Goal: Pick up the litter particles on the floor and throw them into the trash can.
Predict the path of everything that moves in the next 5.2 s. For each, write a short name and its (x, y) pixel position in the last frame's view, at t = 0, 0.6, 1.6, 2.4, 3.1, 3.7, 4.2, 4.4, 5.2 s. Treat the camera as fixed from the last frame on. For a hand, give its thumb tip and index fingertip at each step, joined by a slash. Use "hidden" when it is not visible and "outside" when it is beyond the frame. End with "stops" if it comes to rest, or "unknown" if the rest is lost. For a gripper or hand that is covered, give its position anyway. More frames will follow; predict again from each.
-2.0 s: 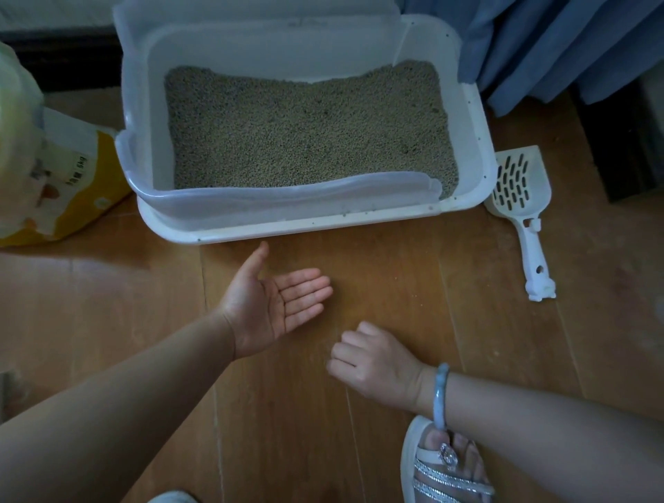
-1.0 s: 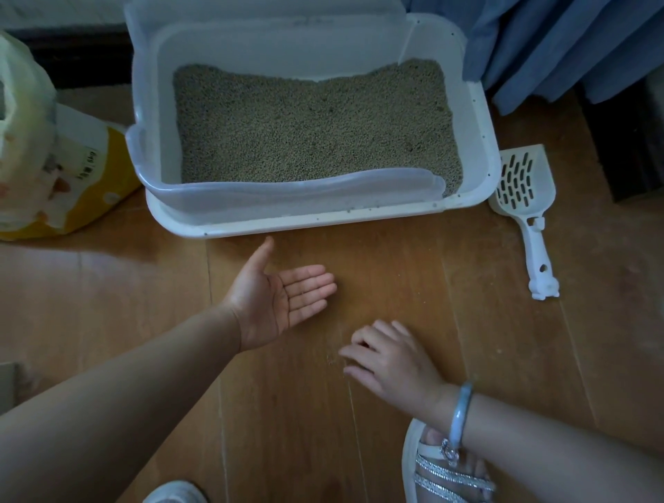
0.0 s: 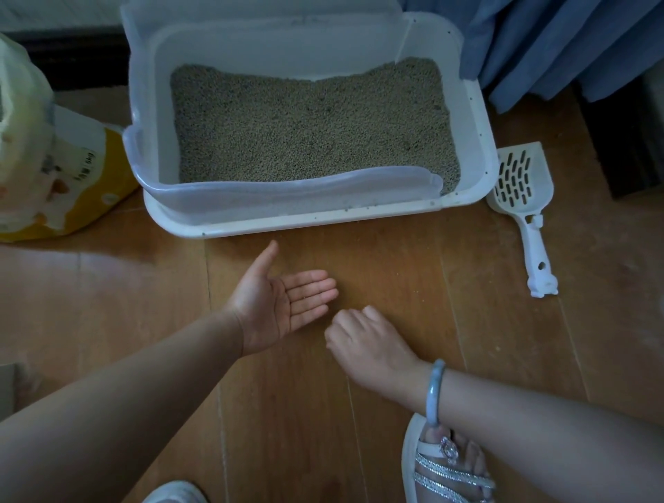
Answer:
small bunch of grey litter granules: (303, 299) (302, 299) (303, 300) (303, 300) (305, 300) (307, 299) (313, 302) (316, 304) (308, 303)
left hand: (281, 242)/(329, 279) (279, 241)/(328, 279) (282, 245)/(328, 281) (282, 243)/(330, 280) (286, 244)/(331, 281) (286, 243)/(332, 280) (293, 245)/(340, 283) (301, 246)/(348, 285) (288, 247)/(334, 284)
right hand: (329, 336)/(334, 339) (351, 310)/(350, 308) (330, 337)/(335, 346) (354, 292)/(351, 289) (419, 287)/(420, 288) (427, 299)/(428, 298) (399, 270)/(398, 278) (331, 291)/(332, 291) (401, 267)/(402, 271)

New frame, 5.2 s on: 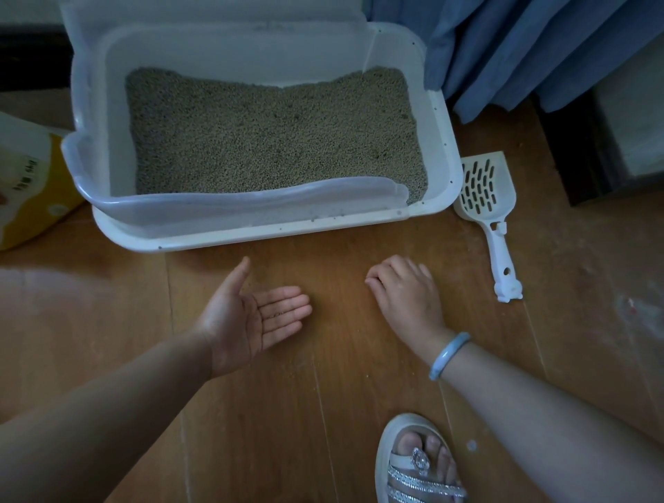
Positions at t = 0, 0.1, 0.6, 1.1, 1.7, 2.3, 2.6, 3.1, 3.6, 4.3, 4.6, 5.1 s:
small bunch of grey litter granules: (276, 316) (277, 315) (274, 319) (253, 338) (189, 339) (187, 336) (192, 340) (192, 338) (194, 337) (200, 338) (214, 335) (263, 298)
left hand: (254, 259)/(304, 295) (256, 258)/(305, 294) (253, 262)/(302, 298) (237, 277)/(290, 313) (156, 281)/(217, 312) (155, 280)/(217, 311) (164, 283)/(227, 313) (160, 282)/(223, 312) (162, 281)/(224, 312) (167, 281)/(229, 312) (189, 276)/(248, 308) (238, 246)/(284, 272)
right hand: (371, 276)/(373, 280) (396, 261)/(395, 272) (400, 255)/(401, 256) (247, 343)/(258, 334) (235, 280)/(239, 272) (229, 275)/(239, 277) (193, 329)/(201, 324) (240, 286)/(247, 286) (240, 281)/(248, 277) (197, 296)/(219, 304) (218, 331)/(217, 319) (292, 263)/(289, 260)

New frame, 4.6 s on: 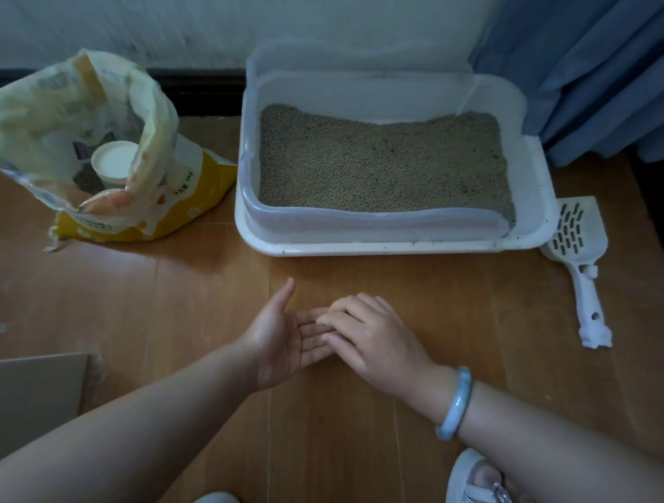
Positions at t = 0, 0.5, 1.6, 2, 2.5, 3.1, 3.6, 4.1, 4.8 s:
small bunch of grey litter granules: (312, 336) (373, 306) hidden hidden hidden hidden hidden hidden hidden
left hand: (297, 280)/(342, 316) (354, 258)/(395, 286) unknown
right hand: (324, 331)/(321, 321) (416, 277)/(407, 274) unknown

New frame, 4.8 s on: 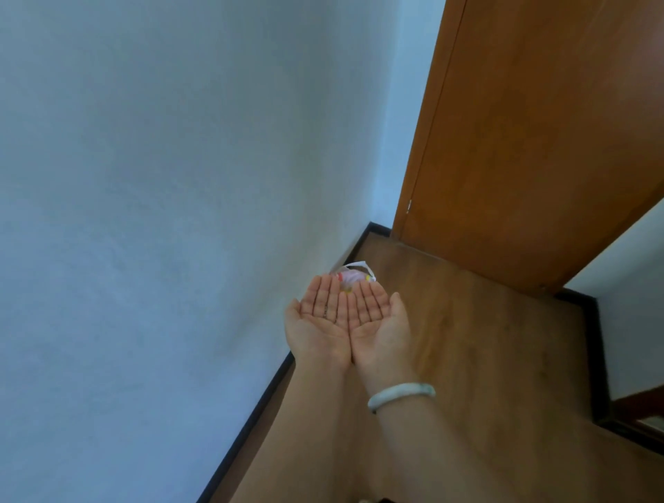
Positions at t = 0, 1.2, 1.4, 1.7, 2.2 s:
small bunch of grey litter granules: (325, 317) (351, 249) (350, 270) (349, 285) hidden
left hand: (301, 298)/(328, 276) (343, 244)/(354, 237) (344, 264)/(353, 259) (343, 276)/(351, 276) (349, 288)/(349, 284)
right hand: (393, 285)/(363, 278) (376, 245)/(367, 239) (372, 265)/(366, 261) (369, 278)/(363, 276) (357, 285)/(356, 281)

